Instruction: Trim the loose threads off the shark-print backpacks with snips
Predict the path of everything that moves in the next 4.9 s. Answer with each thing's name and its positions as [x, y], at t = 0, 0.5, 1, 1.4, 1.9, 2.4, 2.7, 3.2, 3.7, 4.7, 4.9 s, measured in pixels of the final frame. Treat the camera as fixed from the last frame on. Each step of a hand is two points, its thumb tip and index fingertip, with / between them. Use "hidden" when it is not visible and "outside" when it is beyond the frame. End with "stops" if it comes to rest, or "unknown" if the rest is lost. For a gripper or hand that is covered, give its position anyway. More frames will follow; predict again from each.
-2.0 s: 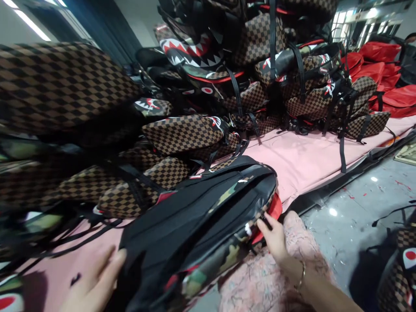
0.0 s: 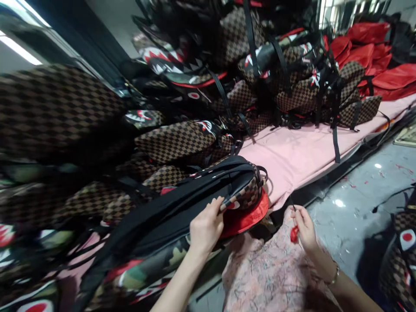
checkered camo shark-print backpack: [182, 227] [202, 210] [166, 243] [170, 240] [117, 276] [183, 223] [218, 198] [191, 197] [211, 193] [191, 198] [189, 200]
black thread snips with red tag: [273, 204] [280, 179] [158, 163] [153, 171] [124, 170] [176, 203] [211, 164] [253, 116] [249, 113] [238, 128] [236, 129]
left hand: [220, 212]/[223, 200] [171, 232]/[161, 223] [103, 180]/[108, 172] [87, 167]/[109, 174] [33, 174]/[89, 160] [137, 188]/[157, 164] [178, 203]/[179, 192] [187, 181]/[171, 158] [204, 126]/[210, 128] [203, 132]/[214, 132] [167, 139]/[179, 136]

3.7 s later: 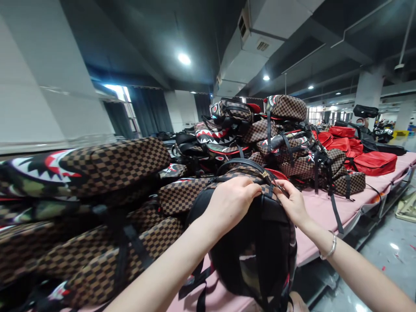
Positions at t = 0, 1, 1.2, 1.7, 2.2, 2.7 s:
checkered camo shark-print backpack: [250, 238] [243, 238] [244, 238] [244, 242] [233, 248] [233, 252]
black thread snips with red tag: [276, 185] [274, 194] [274, 195] [277, 176] [258, 199] [257, 207]
left hand: [258, 192]/[258, 193] [257, 195]/[261, 195] [241, 198]/[246, 197] [228, 246]/[233, 237] [245, 255]/[245, 254] [201, 221]/[204, 210]
right hand: [274, 189]/[272, 184] [274, 197]/[276, 198] [277, 198]/[278, 200] [275, 180]/[276, 176] [253, 203]/[257, 194] [245, 212]/[254, 200]

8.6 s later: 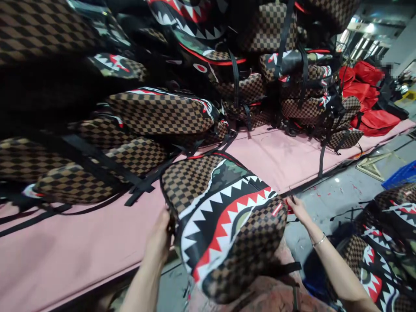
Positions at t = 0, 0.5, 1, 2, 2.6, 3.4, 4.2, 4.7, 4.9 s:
checkered camo shark-print backpack: [224, 221] [218, 212] [222, 220] [221, 217] [225, 217] [223, 217] [225, 220] stops
black thread snips with red tag: [291, 198] [288, 236] [288, 227] [283, 230] [290, 233] [289, 220] [284, 219] [276, 223] [273, 225]
left hand: [165, 212]/[174, 207] [256, 228]/[260, 223] [268, 252]/[264, 224] [278, 220]/[275, 223] [275, 224]/[279, 224] [253, 220]/[252, 219] [258, 233]/[256, 241] stops
right hand: [286, 197]/[283, 202] [288, 239]/[284, 243] [289, 230]/[288, 226] [282, 233]/[282, 232] [291, 239]/[290, 238] [291, 223]/[288, 220] [288, 220]/[285, 217] [281, 223]/[277, 221] [277, 225]/[274, 224]

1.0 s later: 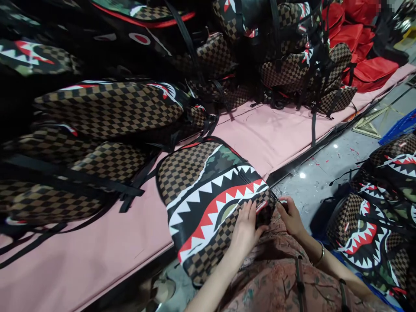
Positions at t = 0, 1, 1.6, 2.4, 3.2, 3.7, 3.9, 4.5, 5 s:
black thread snips with red tag: [280, 201] [275, 205] [282, 207] [280, 195] [274, 195] [267, 200] [263, 203] [267, 199] [271, 195]
left hand: [264, 226]/[257, 203] [268, 196]/[266, 200] [265, 202]/[270, 200] [243, 202]/[243, 200] [250, 212]/[250, 219] [249, 211]/[251, 217] [248, 212]/[251, 216] [247, 212]/[250, 217] [246, 213]/[249, 219]
right hand: [280, 204]/[280, 200] [273, 208]/[274, 207] [283, 211]/[282, 210] [282, 197]/[279, 195] [278, 195]/[276, 193] [271, 200]/[268, 198] [267, 203]/[265, 201] [269, 200]/[268, 198] [274, 196]/[271, 194]

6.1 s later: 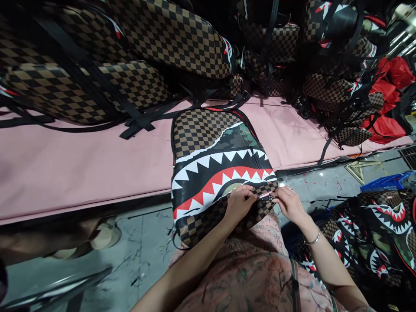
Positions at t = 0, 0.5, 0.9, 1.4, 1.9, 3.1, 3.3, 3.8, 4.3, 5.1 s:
black thread snips with red tag: [269, 198] [266, 209] [269, 207] [288, 189] [282, 187] [275, 189] [274, 175] [280, 176] [264, 148] [244, 134]
left hand: [255, 195]/[255, 202] [254, 195]/[254, 203] [252, 193]/[253, 201] [272, 223]/[270, 232] [267, 211]/[266, 220] [255, 203]/[257, 210] [255, 194]/[257, 200] [266, 175]/[267, 178] [233, 133]/[230, 133] [236, 130]/[233, 130]
right hand: [274, 200]/[272, 198] [266, 214]/[267, 210] [269, 209]/[269, 210] [290, 189]/[291, 191] [286, 187]/[286, 186] [272, 194]/[273, 191] [277, 178]/[278, 179] [284, 174]/[277, 178] [264, 148]/[263, 147] [247, 135]/[246, 134]

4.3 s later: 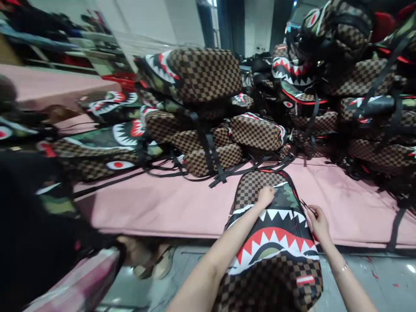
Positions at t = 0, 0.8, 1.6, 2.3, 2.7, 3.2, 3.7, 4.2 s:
checkered camo shark-print backpack: [272, 238] [268, 231] [271, 240] [286, 224] [278, 227] [282, 223] stops
black thread snips with red tag: [309, 210] [290, 191] [321, 217] [371, 241] [282, 260] [278, 263] [265, 263] [255, 264]
left hand: [281, 191]/[279, 190] [284, 187]/[281, 187] [243, 220]/[243, 212] [246, 247]/[245, 235] unknown
right hand: [310, 210]/[309, 208] [293, 193]/[292, 191] [319, 218]/[319, 218] [354, 240]/[343, 235] [283, 263]/[276, 268] [282, 272]/[280, 264] [263, 271]/[261, 267] [262, 270]/[262, 268]

